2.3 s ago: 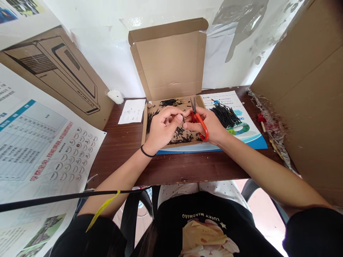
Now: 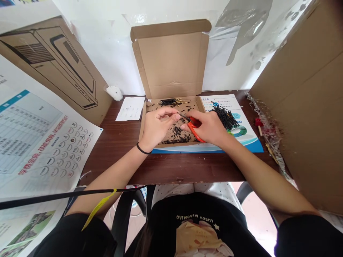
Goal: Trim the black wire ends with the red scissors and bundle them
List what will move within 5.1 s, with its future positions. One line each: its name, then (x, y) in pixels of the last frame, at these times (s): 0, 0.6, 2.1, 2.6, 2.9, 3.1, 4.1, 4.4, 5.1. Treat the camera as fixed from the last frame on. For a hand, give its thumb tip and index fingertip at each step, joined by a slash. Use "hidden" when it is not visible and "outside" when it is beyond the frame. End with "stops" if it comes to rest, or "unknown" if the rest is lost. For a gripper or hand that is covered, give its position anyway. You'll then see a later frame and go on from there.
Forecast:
right hand: (179, 127)/(184, 121) (180, 124)/(187, 122) (182, 119)/(195, 127) (180, 125)/(192, 127) (178, 122)/(187, 126) (177, 126)/(181, 122) (177, 126)/(183, 123) (179, 124)/(195, 128) (176, 125)/(195, 129)

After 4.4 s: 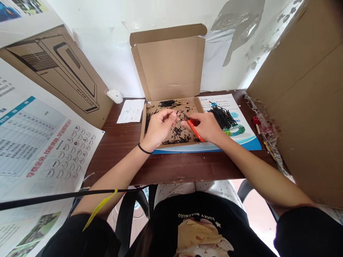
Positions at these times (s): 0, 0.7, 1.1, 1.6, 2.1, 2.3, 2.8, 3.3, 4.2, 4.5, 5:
red-handled scissors: (191, 125) (188, 127) (188, 127) (188, 127) (188, 126) (188, 126) (191, 126) (191, 125) (196, 122) (191, 124) (197, 118)
short black wire: (178, 114) (180, 118) (180, 119) (180, 119) (178, 121) (178, 118) (180, 118) (179, 118) (183, 120) stops
left hand: (180, 112)/(179, 116) (181, 117)/(179, 117) (178, 117)/(179, 120) (180, 118)/(179, 118) (181, 125)/(177, 127) (179, 117)/(177, 122) (182, 118)/(180, 124) (182, 121)/(178, 126) (185, 124)/(183, 130) (184, 126)/(184, 131) (181, 121)/(183, 126)
right hand: (179, 125)/(194, 128) (176, 126)/(194, 129) (177, 126)/(192, 130) (177, 125)/(193, 130) (179, 125)/(183, 123) (179, 124)/(188, 128) (179, 124)/(187, 126) (180, 124)/(184, 121) (186, 124)/(185, 117) (187, 121)/(185, 120) (188, 117)/(190, 115)

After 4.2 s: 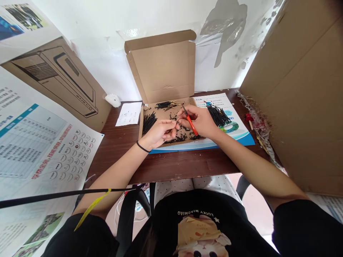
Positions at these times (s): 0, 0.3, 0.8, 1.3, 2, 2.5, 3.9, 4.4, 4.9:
red-handled scissors: (190, 121) (186, 123) (191, 118) (190, 122) (199, 111) (191, 117) (190, 118) (186, 125) (184, 125)
left hand: (179, 123)/(179, 129) (179, 126)/(180, 130) (176, 121)/(178, 126) (178, 124)/(177, 129) (181, 123)/(181, 129) (178, 119)/(178, 125) (182, 122)/(180, 130) (172, 113)/(174, 119) (176, 115)/(176, 122)
right hand: (181, 124)/(179, 117) (182, 121)/(180, 120) (183, 117)/(184, 114) (181, 122)/(180, 119) (190, 110)/(193, 106) (177, 121)/(183, 115) (177, 121)/(181, 117) (176, 123)/(187, 126) (173, 125)/(190, 126)

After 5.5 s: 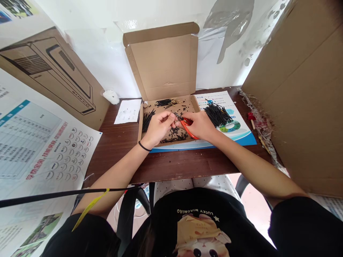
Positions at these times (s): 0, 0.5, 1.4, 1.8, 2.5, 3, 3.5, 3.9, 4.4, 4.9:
left hand: (176, 115)/(177, 121) (177, 115)/(176, 121) (176, 115)/(174, 119) (176, 120)/(172, 125) (177, 117)/(172, 123) (177, 118)/(173, 125) (174, 116)/(174, 118) (176, 121)/(172, 126) (177, 116)/(174, 123) (178, 114)/(176, 118)
right hand: (174, 124)/(190, 126) (173, 125)/(190, 126) (173, 123)/(186, 128) (174, 124)/(180, 123) (175, 124)/(181, 123) (175, 123)/(184, 125) (174, 121)/(186, 127) (175, 124)/(178, 121) (176, 124)/(181, 122) (176, 121)/(183, 121)

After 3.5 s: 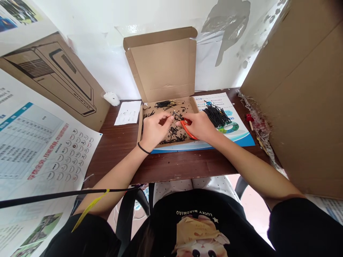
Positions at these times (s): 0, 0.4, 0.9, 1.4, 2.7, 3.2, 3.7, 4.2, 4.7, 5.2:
red-handled scissors: (184, 125) (184, 127) (183, 126) (184, 124) (190, 117) (188, 120) (190, 118) (187, 124) (183, 124) (190, 120)
left hand: (173, 117)/(172, 119) (174, 122)/(170, 128) (175, 118)/(172, 125) (176, 116)/(175, 120) (181, 119)/(178, 125) (181, 122)/(178, 129) (179, 120)/(179, 125) (180, 125)/(178, 132) (179, 123)/(177, 131) (175, 119)/(177, 123)
right hand: (173, 122)/(185, 128) (173, 125)/(177, 122) (174, 125)/(180, 124) (175, 122)/(182, 122) (175, 120)/(178, 113) (179, 121)/(177, 115) (179, 119)/(181, 116) (178, 125)/(176, 122) (177, 121)/(176, 120) (184, 118)/(182, 115)

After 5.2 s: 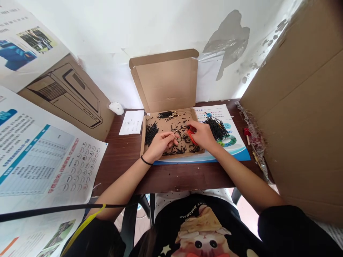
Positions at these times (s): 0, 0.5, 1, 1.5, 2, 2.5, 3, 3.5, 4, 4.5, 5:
red-handled scissors: (191, 134) (193, 135) (190, 138) (184, 142) (183, 142) (183, 141) (183, 139) (183, 139) (184, 139) (192, 133) (192, 134)
left hand: (177, 135)/(179, 137) (183, 139)/(182, 141) (174, 131)/(175, 135) (175, 131)/(175, 132) (178, 135)/(174, 135) (177, 135)/(177, 135) (177, 136)/(177, 136) (177, 135)/(176, 135) (175, 133)/(177, 130) (179, 138)/(178, 130) (181, 138)/(180, 144)
right hand: (185, 132)/(184, 129) (179, 135)/(185, 131) (177, 136)/(183, 137) (174, 140)/(185, 143) (174, 141)/(180, 139) (174, 140)/(182, 136) (178, 138)/(185, 136) (175, 139)/(183, 137) (175, 137)/(182, 137) (178, 137)/(182, 129) (180, 137)/(185, 131)

